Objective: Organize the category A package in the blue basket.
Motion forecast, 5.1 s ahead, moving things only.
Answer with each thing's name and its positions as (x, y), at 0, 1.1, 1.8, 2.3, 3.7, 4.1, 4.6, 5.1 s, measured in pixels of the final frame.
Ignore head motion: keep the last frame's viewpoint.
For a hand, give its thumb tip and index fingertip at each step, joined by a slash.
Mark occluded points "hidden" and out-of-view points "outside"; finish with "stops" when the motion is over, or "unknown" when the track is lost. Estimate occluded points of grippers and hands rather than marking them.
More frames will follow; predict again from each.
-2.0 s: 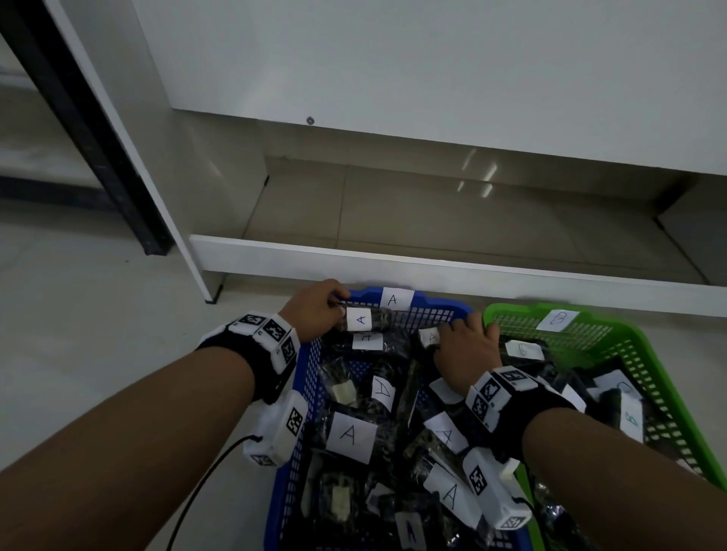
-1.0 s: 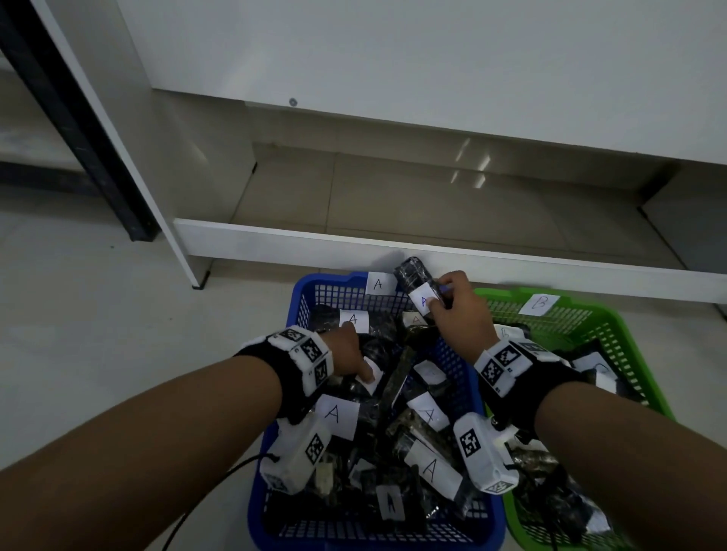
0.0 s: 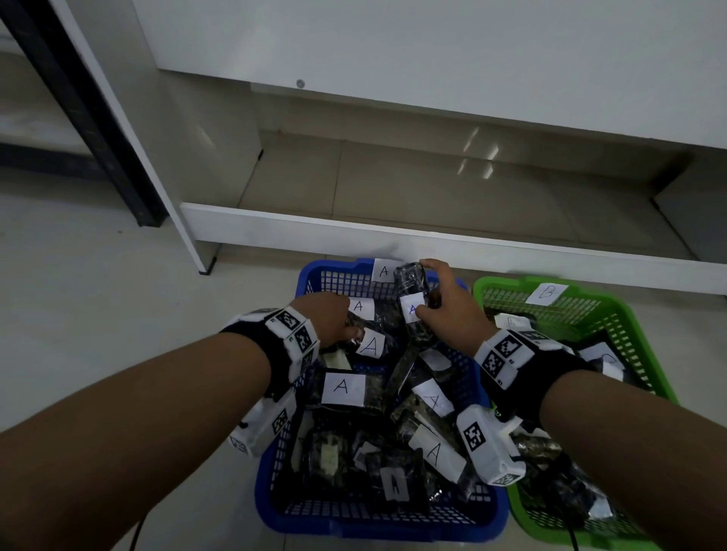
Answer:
black package with small blue A label: (415, 303) (391, 329) (395, 340) (420, 307) (417, 303) (418, 307) (428, 310) (431, 313)
crinkled black package with white A label: (370, 343) (359, 328) (338, 362) (338, 362) (338, 362) (338, 362) (338, 362) (362, 362)
long dark package with cream A label: (336, 360) (336, 360) (354, 299) (363, 309) (353, 300) (382, 321) (382, 302) (339, 309)
left hand: (361, 330)/(340, 315) (331, 357)/(357, 346) (342, 303)/(349, 272) (342, 315)/(344, 283) (342, 299)/(348, 321) (360, 315)/(365, 300) (347, 309)/(368, 288) (348, 359)/(355, 336)
right hand: (418, 306)/(420, 262) (396, 330)/(393, 296) (400, 330)/(389, 300) (427, 310)/(433, 289) (426, 304)/(433, 281) (424, 308)/(432, 285) (425, 312)/(440, 265) (442, 294)/(462, 281)

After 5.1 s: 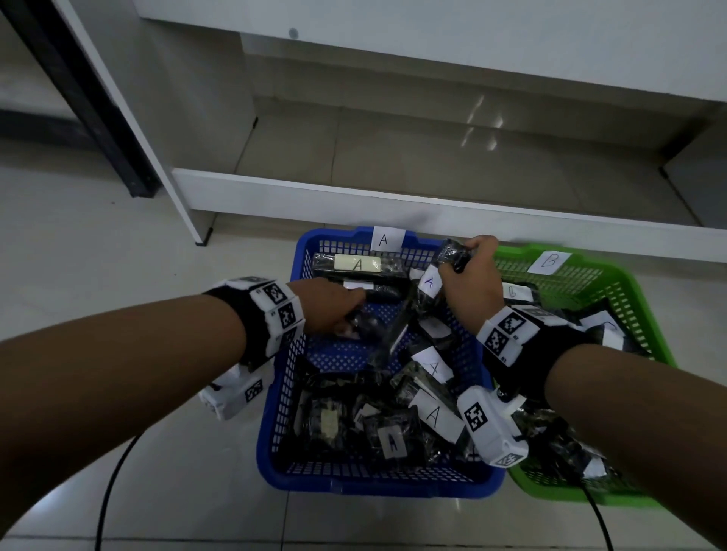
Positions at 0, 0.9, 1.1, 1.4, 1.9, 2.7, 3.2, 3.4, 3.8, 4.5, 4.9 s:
black package with small blue A label: (433, 279) (395, 250) (379, 256) (354, 254) stops
crinkled black package with white A label: (363, 326) (356, 328) (349, 327) (348, 326) (352, 312) stops
slim dark package with off-white A label: (393, 335) (393, 335) (393, 335) (393, 335) (379, 343) (385, 310) (355, 348) (355, 346) (357, 348) (364, 353) (364, 351)
small dark package with faint A label: (435, 328) (435, 328) (435, 328) (435, 328) (435, 328) (435, 328) (435, 328) (435, 328) (432, 330) (421, 311) (412, 300)
left hand: (349, 327)/(356, 305) (349, 317)/(354, 293) (325, 327)/(339, 306) (329, 339)/(352, 304) (330, 316)/(346, 292) (362, 309)/(355, 300) (333, 349)/(353, 324) (332, 340)/(348, 323) (341, 354)/(364, 308) (369, 384)/(364, 364) (367, 381)/(361, 365)
right hand: (444, 262)/(465, 247) (418, 251)/(437, 237) (397, 258)/(420, 246) (388, 257)/(390, 250) (409, 329)/(394, 315) (408, 281)/(410, 298) (438, 278)/(440, 281) (428, 316)/(443, 306) (427, 339)/(441, 327) (420, 323)/(395, 283) (422, 293)/(433, 286)

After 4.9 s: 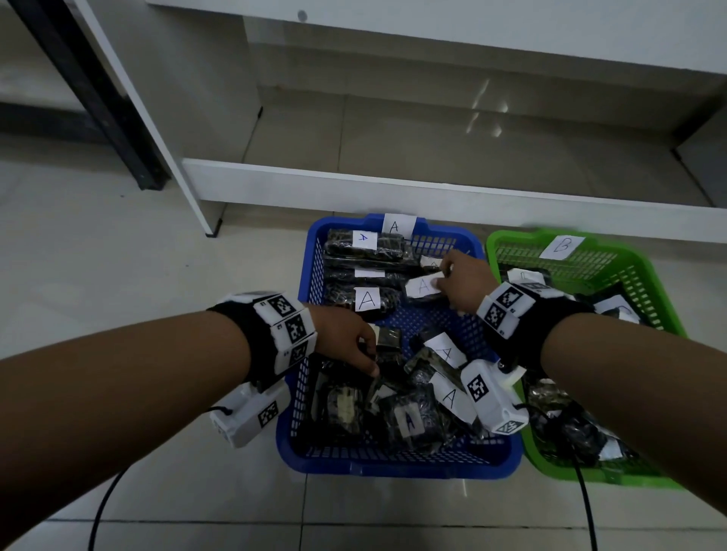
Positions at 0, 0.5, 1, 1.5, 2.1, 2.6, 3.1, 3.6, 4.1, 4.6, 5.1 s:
flat black package with large square A label: (364, 364) (364, 364) (364, 364) (364, 364) (378, 331) (384, 352) (365, 357) (355, 364) (344, 384) stops
slim dark package with off-white A label: (377, 337) (373, 336) (355, 338) stops
long black package with long white A label: hidden hidden (320, 386) (320, 386) (320, 386) (320, 386) (316, 383) (317, 345) (338, 322) (362, 313) (385, 315)
small black package with white A label: (444, 349) (444, 349) (444, 349) (421, 330) (434, 328) stops
small dark package with faint A label: (424, 286) (424, 304) (421, 304) hidden hidden hidden (429, 303) stops
left hand: (381, 367)/(374, 352) (387, 354)/(375, 347) (343, 338)/(370, 292) (345, 338)/(371, 293) (375, 313)/(375, 304) (344, 359)/(327, 325) (324, 353)/(321, 330) (321, 305)/(341, 305) (323, 287)/(335, 282) (336, 299)/(339, 290) (348, 423)/(355, 384)
right hand: (433, 280)/(444, 273) (437, 292)/(437, 281) (440, 328)/(451, 329) (420, 341)/(409, 307) (378, 304)/(380, 305) (393, 333)/(394, 320) (390, 338)/(383, 326) (381, 338)/(374, 329) (372, 351)/(377, 342) (385, 297)/(379, 293) (404, 307)/(397, 301)

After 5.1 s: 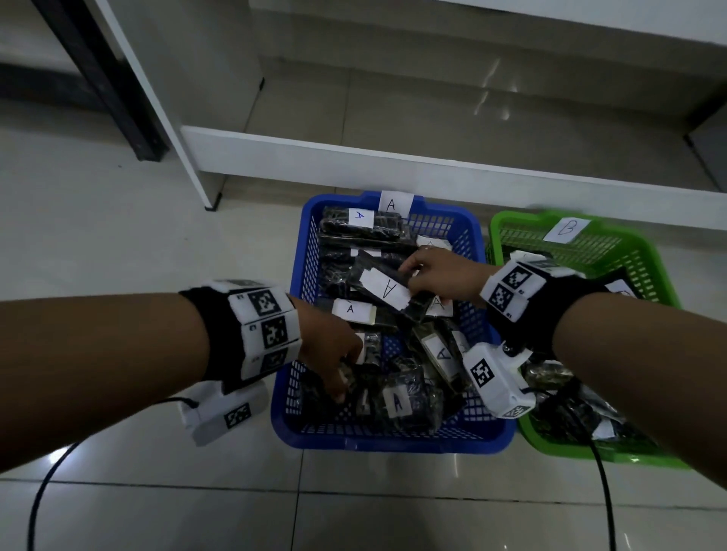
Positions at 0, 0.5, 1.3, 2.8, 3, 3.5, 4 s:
flat black package with large square A label: (366, 348) (366, 348) (366, 348) (366, 348) (366, 348) (335, 357) (333, 379)
slim dark package with off-white A label: (356, 312) (356, 312) (356, 312) (356, 312) (356, 312) (356, 312) (338, 336)
long black package with long white A label: (386, 289) (404, 262) (420, 211) (353, 302) (358, 295) (358, 298) (362, 311)
small dark package with cream sticker: (336, 384) (364, 276) (373, 270) (367, 256) stops
left hand: (346, 396)/(354, 360) (351, 292)/(371, 262) (345, 266)/(345, 240) (349, 294)/(349, 280) (354, 284)/(353, 272) (348, 287)/(351, 268) (349, 322)/(347, 311)
right hand: (405, 285)/(398, 279) (416, 270)/(419, 272) (413, 236)/(435, 203) (405, 288)/(395, 260) (380, 334)/(381, 329) (362, 353)/(369, 330) (366, 364)/(348, 349)

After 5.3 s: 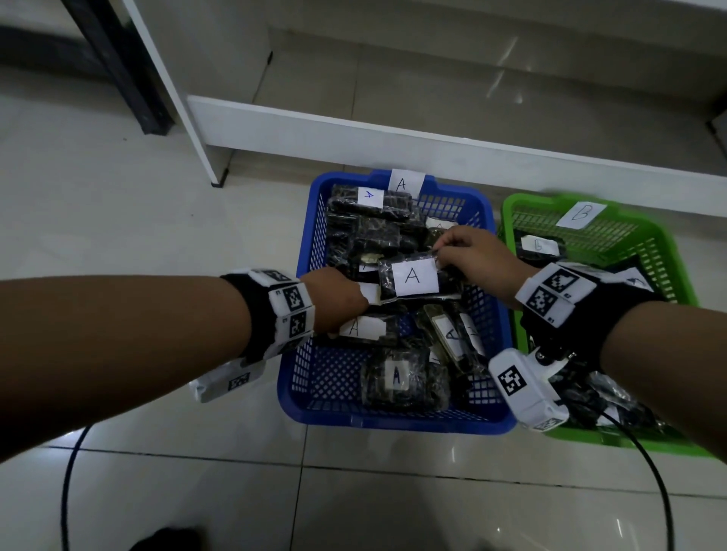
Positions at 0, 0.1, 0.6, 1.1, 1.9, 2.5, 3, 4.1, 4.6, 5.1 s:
flat black package with large square A label: (417, 277) (408, 282) (348, 343) (350, 328) (349, 381) stops
wide wrapped package with barcode and A label: (406, 382) (406, 382) (406, 382) (410, 391) (426, 285) (409, 283) (364, 253) (490, 262) (487, 272) (483, 281)
small dark package with grey taped A label: (396, 375) (396, 375) (396, 375) (394, 385) (433, 257) (430, 266) (374, 354) hidden hidden hidden
slim olive package with A label: (448, 336) (448, 336) (448, 336) (448, 336) (448, 336) (448, 336) hidden hidden (463, 358) (465, 359)
left hand: (341, 324)/(350, 308) (335, 317)/(343, 307) (353, 340)/(367, 312) (355, 317)/(362, 300) (363, 365)/(376, 349) (390, 286)/(386, 274) (349, 233)/(350, 233) (424, 367)/(464, 349) (412, 354)/(467, 326) (408, 350)/(457, 327)
right hand: (439, 254)/(433, 257) (432, 263)/(426, 264) (372, 335)/(365, 309) (377, 386)/(395, 357) (425, 250)/(418, 260) (419, 252)/(415, 260) (373, 356)/(370, 335) (496, 243)/(481, 242) (484, 251)/(488, 257) (474, 274)/(491, 284)

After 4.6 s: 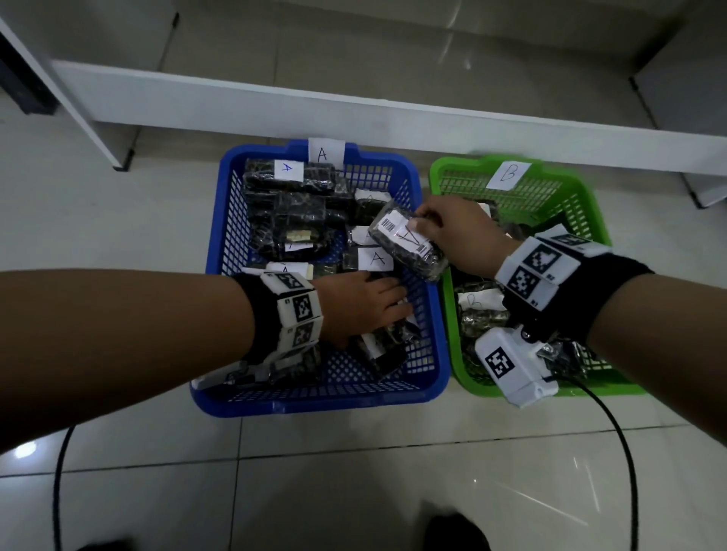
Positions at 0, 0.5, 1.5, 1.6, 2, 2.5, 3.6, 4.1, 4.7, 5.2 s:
small dark package with cream sticker: (300, 208) (300, 208) (300, 208) (300, 208) (300, 208) (300, 208) (346, 225) (351, 272) (347, 284) (343, 291)
wide wrapped package with barcode and A label: (408, 240) (403, 248) (399, 248) (401, 249) (384, 280) (389, 348) (386, 340) stops
slim olive package with A label: (398, 329) (398, 330) (384, 338) (380, 331) (287, 308) (289, 303) (286, 278) hidden hidden hidden
slim black package with white label: (376, 348) (378, 349) (372, 356) (372, 349) (255, 342) (229, 340) (218, 331) stops
left hand: (349, 331)/(402, 297) (343, 327)/(392, 299) (348, 340)/(399, 314) (344, 339)/(396, 309) (258, 314)/(292, 296) (284, 314)/(308, 284) (329, 219)/(334, 218) (311, 284)/(312, 266) (306, 289)/(324, 292) (307, 324)/(317, 293)
right hand: (408, 218)/(414, 225) (399, 242)/(419, 252) (398, 241)/(408, 242) (400, 241)/(409, 244) (386, 258)/(378, 267) (381, 315)/(363, 332) (352, 244)/(326, 175) (346, 296)/(345, 257) (357, 294)/(350, 274) (350, 313)/(316, 260)

